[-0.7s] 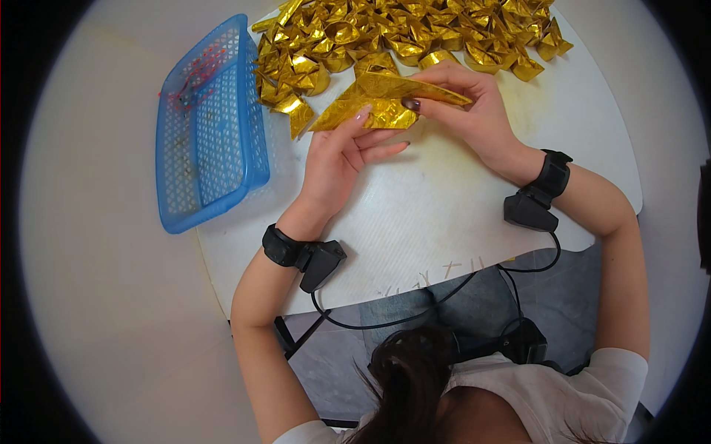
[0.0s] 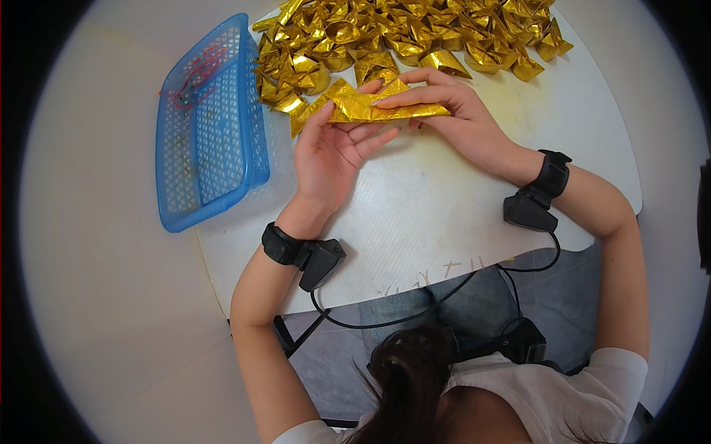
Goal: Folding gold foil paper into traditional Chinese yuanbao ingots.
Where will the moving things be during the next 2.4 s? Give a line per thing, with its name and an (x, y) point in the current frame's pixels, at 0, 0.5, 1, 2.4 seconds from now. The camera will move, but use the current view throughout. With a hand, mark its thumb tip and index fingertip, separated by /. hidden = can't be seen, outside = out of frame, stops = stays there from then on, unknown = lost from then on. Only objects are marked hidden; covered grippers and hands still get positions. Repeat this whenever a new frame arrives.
partly folded gold foil paper: (372, 104) (367, 105) (362, 104) (356, 109)
left hand: (327, 100)/(366, 83) (347, 103)/(365, 80) (359, 106)/(359, 77) (362, 115)/(363, 96)
right hand: (418, 121)/(387, 103) (416, 123)/(385, 109) (408, 120)/(379, 106) (415, 107)/(401, 91)

